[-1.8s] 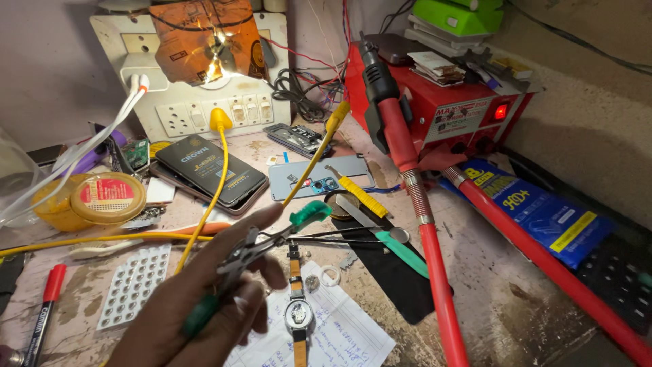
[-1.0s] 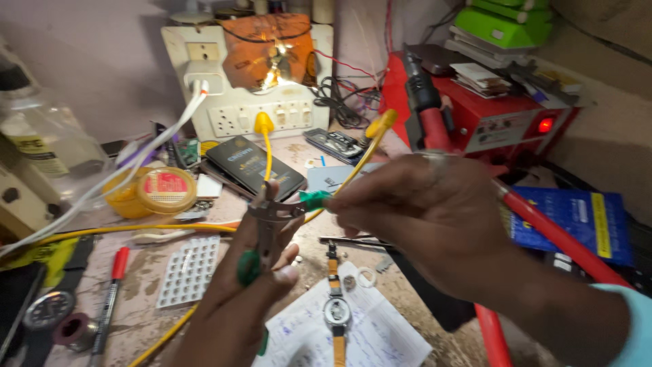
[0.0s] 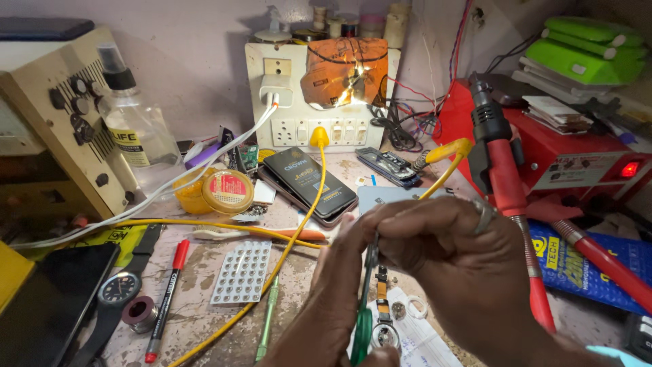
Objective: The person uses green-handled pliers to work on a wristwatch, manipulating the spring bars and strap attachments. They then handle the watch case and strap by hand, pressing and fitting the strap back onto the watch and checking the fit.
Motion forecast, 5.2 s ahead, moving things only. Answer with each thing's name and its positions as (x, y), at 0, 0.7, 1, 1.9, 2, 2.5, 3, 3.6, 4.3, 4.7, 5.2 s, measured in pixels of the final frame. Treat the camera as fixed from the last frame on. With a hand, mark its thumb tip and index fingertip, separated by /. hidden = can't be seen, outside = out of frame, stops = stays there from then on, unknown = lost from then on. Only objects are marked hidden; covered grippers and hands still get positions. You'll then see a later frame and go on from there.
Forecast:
green-handled pliers: (364, 301) (359, 315) (358, 306) (357, 301) (355, 302) (356, 301) (358, 301) (356, 300) (352, 289) stops
left hand: (387, 339)/(371, 213) (397, 338)/(361, 232) (380, 336)/(371, 270) (367, 323)/(372, 277) (368, 309)/(367, 264) (373, 314)/(372, 272) (371, 318)/(375, 274) (370, 307)/(373, 267) (369, 303)/(362, 293) (373, 300)/(364, 299) (361, 307)/(359, 292)
right hand: (390, 249)/(395, 236) (379, 259)/(380, 244) (384, 258)/(375, 244) (384, 252)/(377, 232) (384, 253)/(375, 232) (387, 259)/(391, 233) (387, 255)/(383, 235) (387, 258)/(388, 233) (384, 243)/(371, 227) (380, 241)/(378, 215) (374, 237)/(368, 213)

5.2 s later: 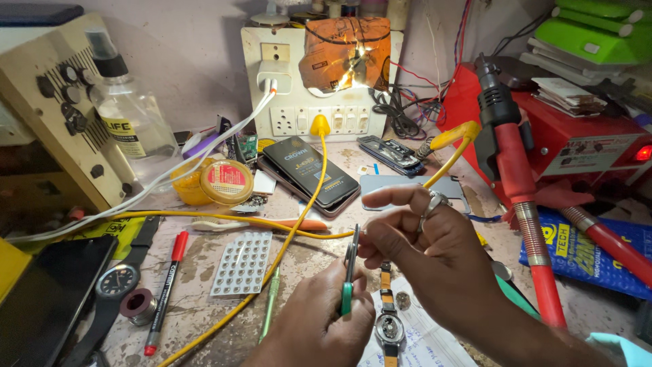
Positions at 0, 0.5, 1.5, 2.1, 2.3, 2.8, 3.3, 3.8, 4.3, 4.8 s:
green-handled pliers: (348, 279) (346, 277) (337, 266) (346, 276) (353, 281) (311, 248) (314, 245) (333, 256) (358, 277) (362, 285)
tiny metal watch pin: (361, 231) (357, 231) (344, 225) (359, 231) (366, 233) (362, 268) (358, 303) (355, 339) hidden hidden
left hand: (359, 298)/(356, 284) (356, 298)/(356, 291) (355, 283)/(348, 304) (362, 297)/(352, 314) (368, 304)/(351, 316) (340, 262)/(338, 274) (338, 262)/(336, 274) (354, 282)/(352, 287) (380, 309)/(376, 291) (381, 312)/(383, 283)
right hand: (370, 228)/(364, 205) (371, 227)/(363, 202) (361, 241)/(353, 222) (380, 246)/(371, 233) (378, 242)/(372, 244) (367, 318)/(362, 310) (369, 300)/(361, 290) (369, 238)/(363, 236) (385, 218)/(383, 216) (377, 231)/(371, 229)

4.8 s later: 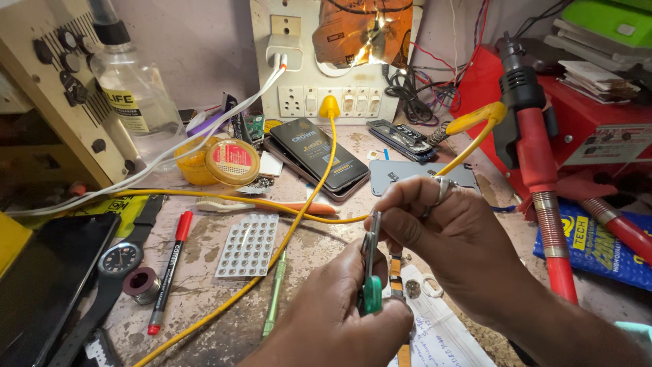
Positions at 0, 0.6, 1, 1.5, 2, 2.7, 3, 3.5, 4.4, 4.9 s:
left hand: (390, 305)/(392, 274) (385, 296)/(389, 263) (382, 288)/(381, 265) (385, 279)/(381, 269) (391, 299)/(389, 288) (392, 290)/(382, 284) (385, 291)/(372, 284) (382, 289)/(375, 282) stops
right hand: (388, 218)/(381, 216) (392, 218)/(386, 216) (392, 218)/(383, 214) (391, 216)/(382, 230) (394, 221)/(400, 220) (401, 216)/(390, 217) (398, 219)/(389, 227) (394, 212)/(385, 223) (391, 228)/(388, 214) (396, 229)/(401, 187)

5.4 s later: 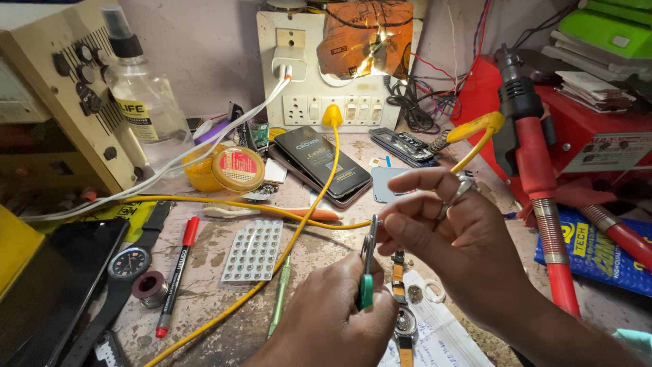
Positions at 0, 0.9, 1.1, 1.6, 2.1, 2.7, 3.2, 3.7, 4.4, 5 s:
green-handled pliers: (367, 273) (367, 274) (367, 273) (367, 274) (368, 274) (351, 259) (361, 272) (367, 280) (328, 251) (325, 250)
left hand: (377, 298)/(374, 289) (379, 297)/(376, 282) (379, 299)/(369, 291) (378, 297)/(368, 294) (380, 295)/(369, 293) (365, 277)/(356, 274) (375, 291)/(351, 285) (388, 304)/(362, 303) (363, 272)/(313, 245) (361, 267)/(314, 241)
right hand: (392, 225)/(392, 192) (387, 226)/(390, 194) (388, 234)/(399, 193) (387, 232)/(399, 191) (388, 235)/(400, 195) (394, 302)/(392, 291) (387, 243)/(378, 234) (396, 235)/(411, 215) (383, 334)/(382, 313) (378, 257)/(395, 244)

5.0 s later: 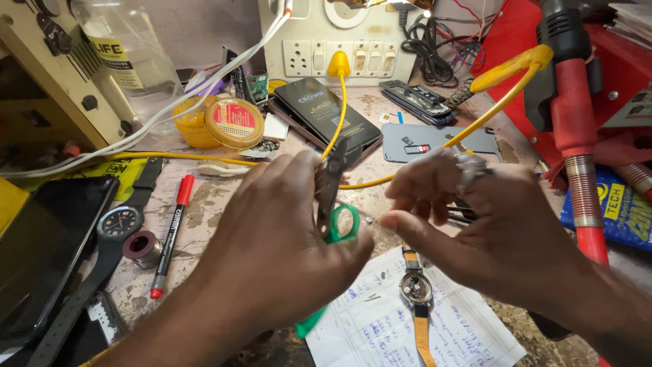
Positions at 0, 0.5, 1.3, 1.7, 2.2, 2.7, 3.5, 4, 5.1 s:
green-handled pliers: (328, 209) (274, 185) (289, 303) (297, 320) (320, 348) (333, 296) stops
tiny metal watch pin: (372, 298) (372, 298) hidden hidden hidden (395, 209) (388, 195) (385, 186) (391, 191)
left hand: (369, 230)/(316, 201) (334, 210)/(255, 188) (328, 279)/(280, 204) (347, 292)/(298, 203) (383, 329)/(333, 226) (392, 229)/(386, 223) (382, 216)/(388, 218) (373, 206)/(381, 206) (379, 209)/(382, 203)
right hand: (388, 218)/(407, 204) (387, 273)/(374, 258) (381, 318)/(384, 301) (386, 306)/(363, 295) (417, 220)/(405, 206) (412, 220)/(402, 195) (415, 205)/(406, 180) (405, 199)/(395, 180) (409, 206)/(396, 189)

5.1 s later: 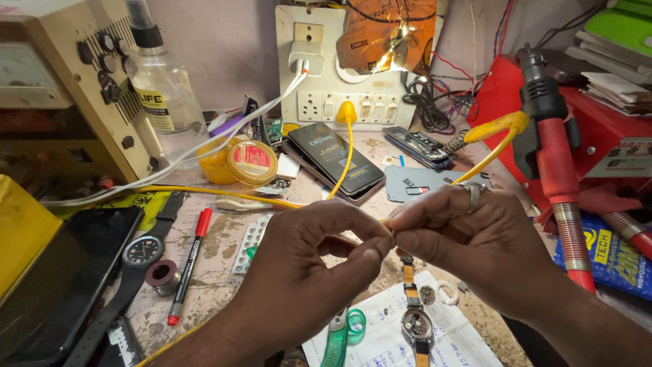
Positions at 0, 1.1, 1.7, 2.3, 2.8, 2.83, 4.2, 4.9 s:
tiny metal watch pin: (392, 231) (395, 236) (389, 241) (391, 242) (389, 251) (389, 251) hidden (386, 225)
left hand: (381, 248)/(384, 243) (382, 245)/(385, 241) (383, 250)/(385, 253) (380, 254)/(384, 258) (378, 266)/(380, 263) (378, 266)/(380, 263) (364, 224)/(371, 227) (376, 232)/(381, 230)
right hand: (409, 246)/(397, 229) (413, 230)/(396, 235) (399, 234)/(392, 241) (410, 244)/(396, 223) (402, 259)/(405, 237) (403, 258)/(403, 230) (404, 233)/(418, 181) (408, 228)/(431, 187)

